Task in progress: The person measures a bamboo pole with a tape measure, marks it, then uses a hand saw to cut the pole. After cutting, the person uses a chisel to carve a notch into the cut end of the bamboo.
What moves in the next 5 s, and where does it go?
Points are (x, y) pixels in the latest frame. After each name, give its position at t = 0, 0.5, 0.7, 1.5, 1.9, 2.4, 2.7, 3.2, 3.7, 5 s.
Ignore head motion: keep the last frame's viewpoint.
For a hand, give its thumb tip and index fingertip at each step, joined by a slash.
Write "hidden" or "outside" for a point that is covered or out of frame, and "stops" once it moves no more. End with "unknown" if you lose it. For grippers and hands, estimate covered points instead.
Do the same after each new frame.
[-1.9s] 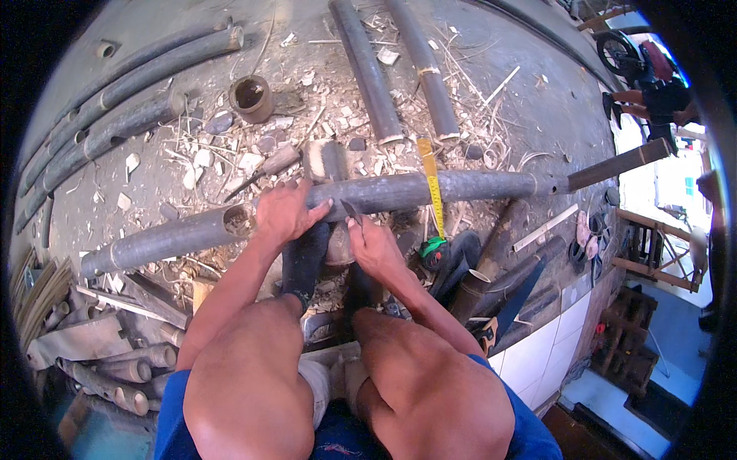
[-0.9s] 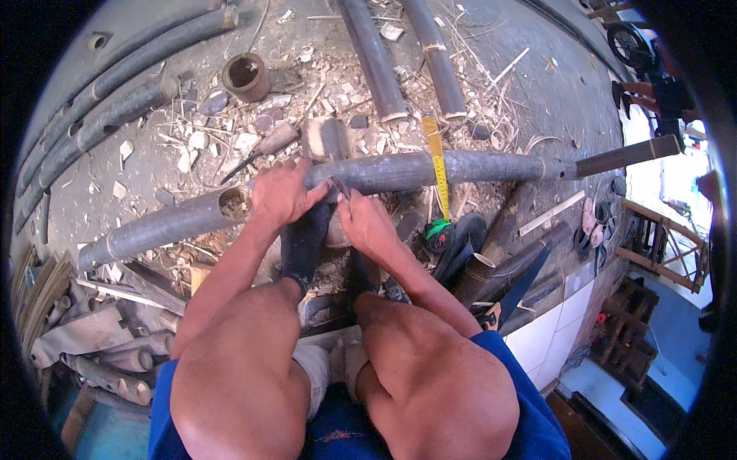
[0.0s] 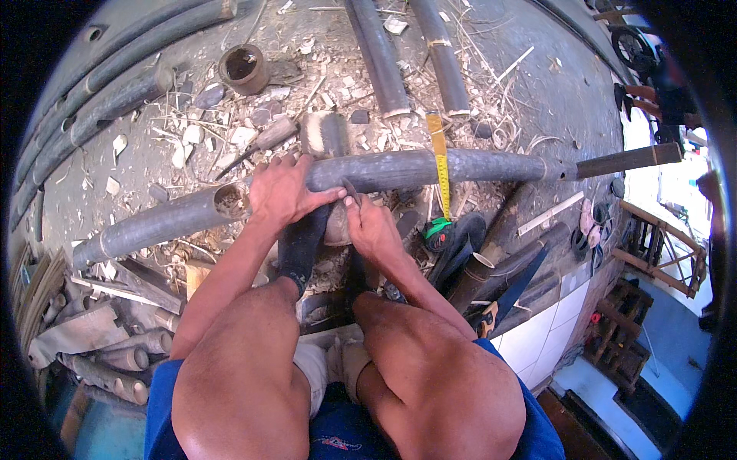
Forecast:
long grey bamboo pole with holes: (363, 172) (365, 174) (367, 172) (285, 186) (249, 193) (229, 201) (225, 202) (255, 193) (290, 185) (326, 176)
green and black tape measure with yellow tape: (439, 232) (439, 232) (439, 232) (435, 240) (406, 210) (394, 194) (397, 189) (401, 184) (388, 174) (479, 235)
curved knife with wooden handle: (352, 193) (368, 218) (420, 242) (414, 271) (414, 271) (414, 271) (414, 271) (414, 271) (414, 271) (404, 257)
left hand: (341, 196)/(307, 160) (331, 206)/(310, 158) (326, 205)/(306, 158) (228, 225)/(211, 183) (336, 200)/(331, 183) (314, 184)/(302, 179) (313, 181)/(299, 175) (310, 179)/(298, 169) (334, 181)/(306, 154) (337, 182)/(312, 149)
right hand: (349, 204)/(355, 207) (365, 220)/(370, 228) (413, 246)/(423, 240) (432, 240)/(439, 208) (416, 212)/(400, 176) (398, 197)/(381, 163) (408, 191)/(388, 158) (398, 183)/(390, 159) (381, 178)/(389, 161) (394, 283)/(411, 255)

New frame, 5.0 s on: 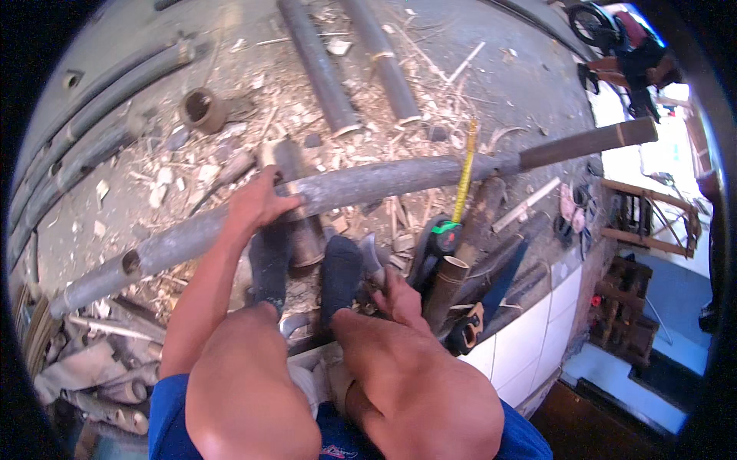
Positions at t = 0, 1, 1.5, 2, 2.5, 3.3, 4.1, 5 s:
long grey bamboo pole with holes: (288, 198) (274, 195) (273, 197) (273, 195) (274, 196) (278, 197) (284, 197) (256, 183)
curved knife with wooden handle: (374, 267) (319, 227) (325, 217) (324, 216) (327, 228) (328, 235) (342, 235) (375, 299)
left hand: (298, 202)/(273, 174) (300, 195)/(273, 171) (313, 213)/(283, 175) (312, 212)/(285, 175) (307, 203)/(285, 175) (305, 206)/(283, 173) (295, 224)/(287, 175) (158, 247)/(151, 201)
right hand: (372, 295)/(386, 265) (320, 234)/(325, 238) (328, 231)/(326, 230) (327, 232)/(325, 233) (331, 239)/(334, 242) (336, 242)/(339, 244) (346, 247)/(352, 245) (594, 128)/(608, 135)

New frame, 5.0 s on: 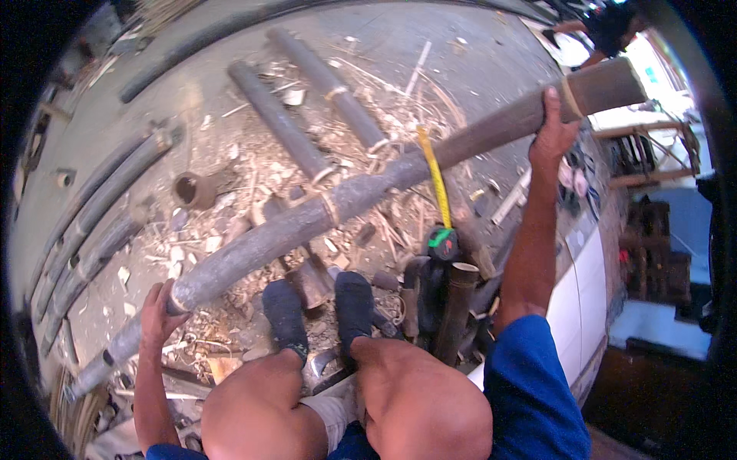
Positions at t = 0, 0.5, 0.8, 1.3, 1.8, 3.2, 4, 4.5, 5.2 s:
long grey bamboo pole with holes: (248, 253) (231, 274) (235, 283) (226, 290) (231, 291) (226, 296) (272, 248) (286, 239) (266, 264)
short brown bamboo tube: (532, 113) (526, 140) (516, 163) (509, 165) (522, 191) (540, 199) (512, 241) (499, 240) (499, 240)
green and black tape measure with yellow tape: (442, 243) (442, 243) (442, 243) (442, 243) (442, 243) (442, 243) (442, 243) (441, 240) (460, 354)
left hand: (186, 319)/(171, 280) (169, 330)/(155, 297) (222, 312)/(209, 271) (241, 303)/(225, 268) (240, 303)/(223, 267) (242, 299)/(224, 267) (258, 280)/(245, 239) (287, 266)/(271, 221) (259, 266)/(241, 243)
right hand: (547, 92)/(566, 91) (527, 134)/(548, 127) (583, 170)/(532, 117) (579, 147)/(567, 112) (579, 171)/(573, 125) (633, 213)/(616, 150) (503, 274)/(490, 272) (430, 246)/(440, 224) (461, 338)/(436, 340)

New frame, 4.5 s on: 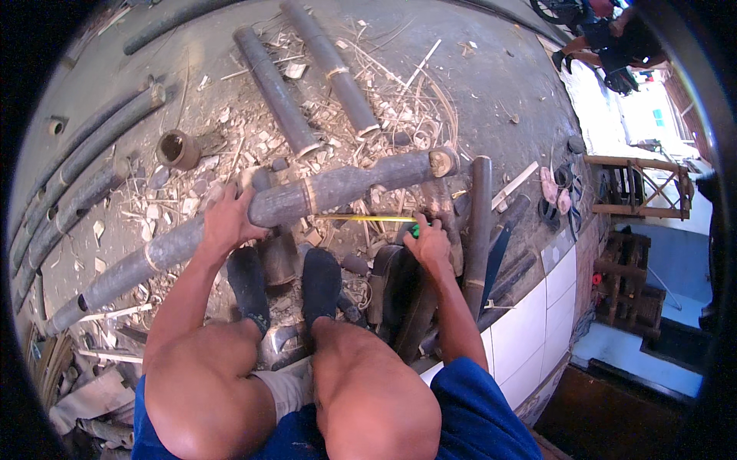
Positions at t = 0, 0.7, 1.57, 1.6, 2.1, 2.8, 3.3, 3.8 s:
long grey bamboo pole with holes: (263, 209) (239, 232) (240, 230) (240, 230) (240, 230) (223, 240) stops
green and black tape measure with yellow tape: (417, 231) (422, 348) (285, 264) (284, 267) (275, 254) stops
left hand: (260, 236)/(251, 189) (232, 233)/(218, 208) (291, 281)/(289, 253) (290, 284)/(288, 257) (283, 271)/(292, 231) (280, 263)/(287, 214) stops
right hand: (405, 236)/(418, 216) (424, 332)/(399, 331) (321, 238)/(327, 229) (340, 232)/(346, 223) (400, 192)/(398, 188) (394, 221)/(405, 211) (402, 195)/(410, 186) (401, 186)/(404, 181)

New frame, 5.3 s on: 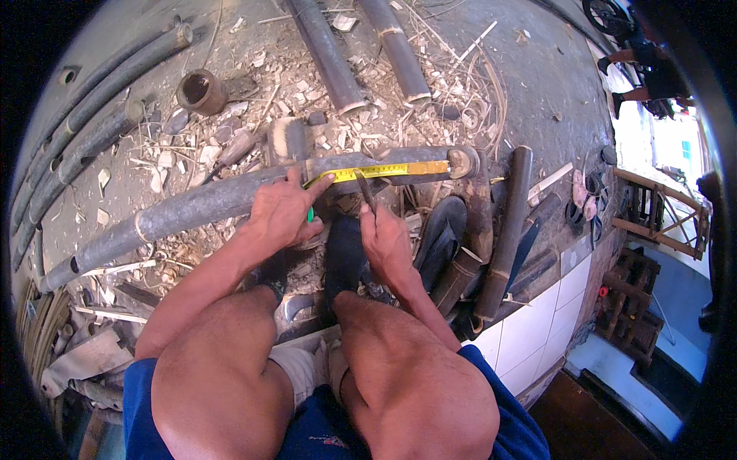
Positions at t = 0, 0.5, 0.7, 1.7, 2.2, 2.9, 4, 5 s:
green and black tape measure with yellow tape: (309, 214) (308, 215) (311, 234) (301, 240) (299, 239) (204, 266) (196, 267) (192, 243)
curved knife with wooden handle: (366, 193) (362, 190) (362, 192) (359, 193) (360, 208) (366, 178) (361, 175) (356, 164)
left hand: (313, 227)/(330, 177) (313, 227)/(329, 179) (312, 245)/(329, 201) (305, 256)/(318, 212) (302, 256)/(316, 214) (208, 282)/(225, 237) (198, 286)/(216, 250) (195, 262)/(217, 229)
right hand: (366, 209)/(370, 215) (361, 202)/(368, 210) (360, 204)/(368, 213) (359, 210)/(366, 220) (360, 224)/(370, 232) (360, 189)/(367, 178) (350, 190)/(353, 182) (350, 176)/(360, 183)

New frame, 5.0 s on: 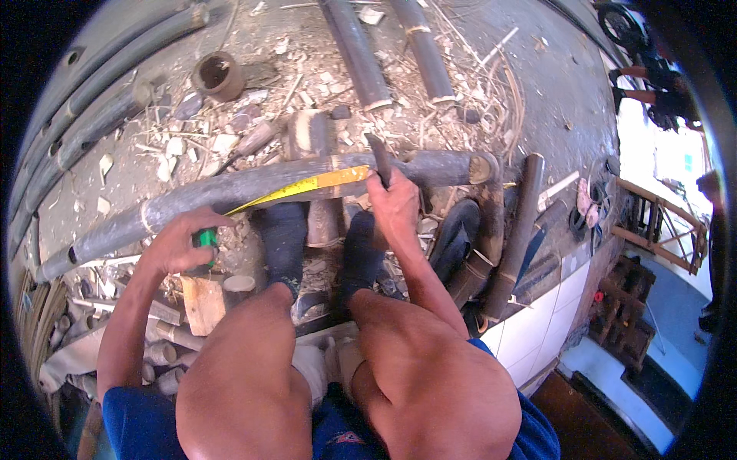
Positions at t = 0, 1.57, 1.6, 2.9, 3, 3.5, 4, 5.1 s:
long grey bamboo pole with holes: (248, 186) (181, 228) (181, 227) (184, 216) stops
green and black tape measure with yellow tape: (205, 238) (221, 213) (222, 212) (219, 238) (213, 243) stops
curved knife with wooden handle: (381, 163) (525, 185) (514, 183) (268, 196) (268, 196) (274, 199) (267, 194) (264, 196)
left hand: (208, 258)/(231, 223) (234, 231)/(234, 189) (234, 230)/(234, 189) (224, 254)/(231, 210) (217, 260)/(226, 218) (218, 258)/(226, 214) stops
right hand: (372, 175)/(380, 182) (500, 187)/(493, 201) (479, 195)/(477, 207) (260, 209)/(274, 214) (261, 210)/(274, 214) (269, 221)/(281, 226) (264, 210)/(276, 216) (260, 218)/(271, 223)

